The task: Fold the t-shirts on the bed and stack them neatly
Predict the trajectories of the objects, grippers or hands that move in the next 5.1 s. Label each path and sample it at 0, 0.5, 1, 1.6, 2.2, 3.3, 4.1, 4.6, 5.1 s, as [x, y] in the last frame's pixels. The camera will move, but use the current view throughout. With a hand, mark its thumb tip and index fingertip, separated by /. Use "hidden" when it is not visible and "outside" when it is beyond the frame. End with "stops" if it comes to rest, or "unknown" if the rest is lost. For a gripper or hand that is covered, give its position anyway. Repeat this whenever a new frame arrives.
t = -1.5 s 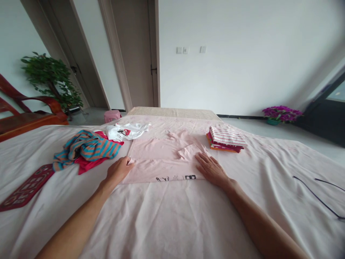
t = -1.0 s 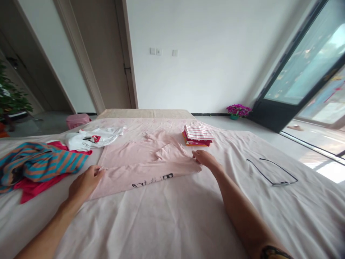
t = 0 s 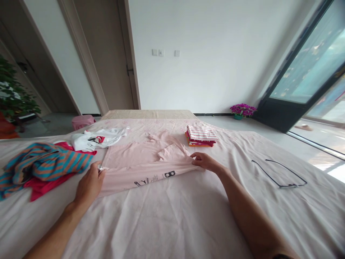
pink t-shirt with black print: [148, 162] [149, 162] [148, 163] [146, 163] [146, 162] [148, 168] stops
left hand: [105, 169]/[102, 162] [108, 173]/[113, 165] [126, 182]/[132, 169] [127, 181]/[132, 167] [127, 180]/[132, 167] [106, 165]/[107, 153] [101, 184]/[104, 170] [102, 183]/[108, 176] [103, 176]/[105, 171]
right hand: [193, 163]/[190, 159] [192, 155]/[190, 156] [163, 161]/[159, 153] [165, 135]/[164, 132] [163, 135]/[162, 135] [190, 162]/[186, 164] [193, 159]/[191, 158] [185, 160]/[184, 155] [181, 159]/[179, 149]

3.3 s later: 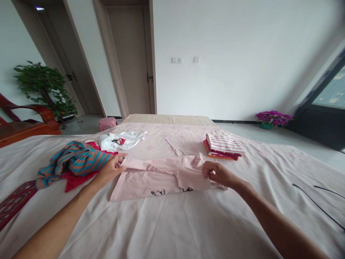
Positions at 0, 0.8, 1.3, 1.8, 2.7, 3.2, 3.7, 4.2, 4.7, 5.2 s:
left hand: [126, 168]/[128, 156] [121, 186]/[124, 172] [121, 185]/[127, 179] [123, 178]/[124, 173] [121, 185]/[121, 183] [114, 192]/[118, 189] [132, 176]/[138, 175] [148, 175]/[149, 168] [150, 184]/[152, 169] [114, 176]/[117, 168]
right hand: [212, 177]/[206, 178] [215, 173]/[213, 172] [204, 173]/[203, 167] [201, 172]/[198, 160] [210, 175]/[205, 169] [213, 188]/[207, 181] unknown

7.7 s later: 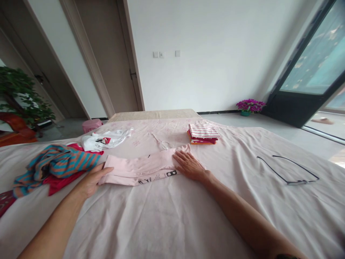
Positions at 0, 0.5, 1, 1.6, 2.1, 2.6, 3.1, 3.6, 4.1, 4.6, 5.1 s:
pink t-shirt with black print: [146, 168] [163, 162] [167, 162] [163, 164] [157, 165] [149, 166] [144, 170] stops
left hand: [116, 168]/[116, 163] [157, 156]/[153, 150] [163, 152]/[161, 150] [146, 160]/[143, 153] [136, 163]/[130, 154] [140, 170]/[141, 165] [162, 170]/[163, 171] [153, 161]/[152, 162] [160, 166]/[160, 164] [173, 169]/[176, 168] [171, 165]/[172, 165]
right hand: [176, 166]/[174, 156] [177, 166]/[174, 157] [177, 165]/[174, 157] [182, 160]/[179, 154] [196, 154]/[194, 151] [187, 163]/[184, 164] [182, 179]/[183, 174] [184, 174]/[179, 172] [182, 169]/[175, 170] [182, 170]/[178, 167] [184, 169]/[181, 167]

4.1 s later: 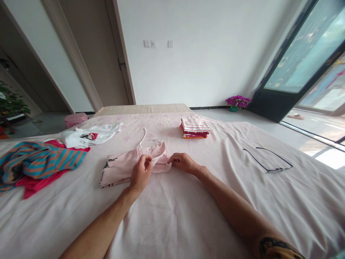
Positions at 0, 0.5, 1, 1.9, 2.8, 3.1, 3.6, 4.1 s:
left hand: [152, 161]/[152, 159] [165, 163]/[168, 162] [164, 160]/[164, 159] [164, 159]/[166, 156] [173, 173]/[172, 160] [171, 172]/[171, 159] [144, 155]/[142, 146] [129, 153]/[130, 147]
right hand: [175, 163]/[168, 164] [174, 164]/[170, 161] [177, 162]/[174, 161] [168, 161]/[167, 164] [175, 157]/[172, 156] [172, 161]/[169, 158] [162, 169]/[157, 156] [161, 172]/[157, 159]

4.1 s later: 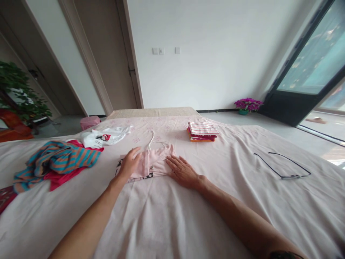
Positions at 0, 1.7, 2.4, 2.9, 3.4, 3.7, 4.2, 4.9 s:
pink t-shirt with black print: [144, 163] [157, 157] [161, 157] [164, 159] [163, 161] [163, 162] [161, 161] [161, 159]
right hand: [169, 173]/[165, 160] [159, 144]/[152, 150] [164, 151]/[155, 154] [170, 156]/[168, 152] [167, 154]/[165, 145] [168, 162]/[167, 152] [169, 172]/[166, 166] [171, 161]/[167, 159]

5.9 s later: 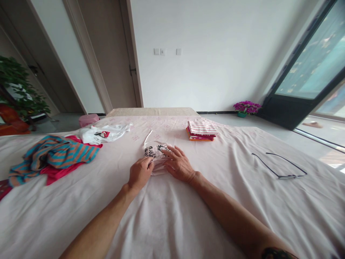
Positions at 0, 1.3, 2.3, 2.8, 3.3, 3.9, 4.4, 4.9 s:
pink t-shirt with black print: [157, 157] [159, 157] [160, 159] [161, 159] [165, 160] [165, 162] stops
left hand: [151, 162]/[155, 159] [150, 171]/[156, 170] [161, 160]/[160, 151] [162, 163]/[161, 153] [162, 154]/[163, 150] [162, 153]/[165, 153] [161, 151]/[162, 153] [160, 151]/[161, 152]
right hand: [166, 167]/[164, 167] [177, 164]/[171, 165] [162, 158]/[162, 148] [164, 160]/[164, 151] [172, 152]/[173, 143] [174, 145]/[171, 143] [167, 147]/[168, 145] [166, 148]/[165, 144]

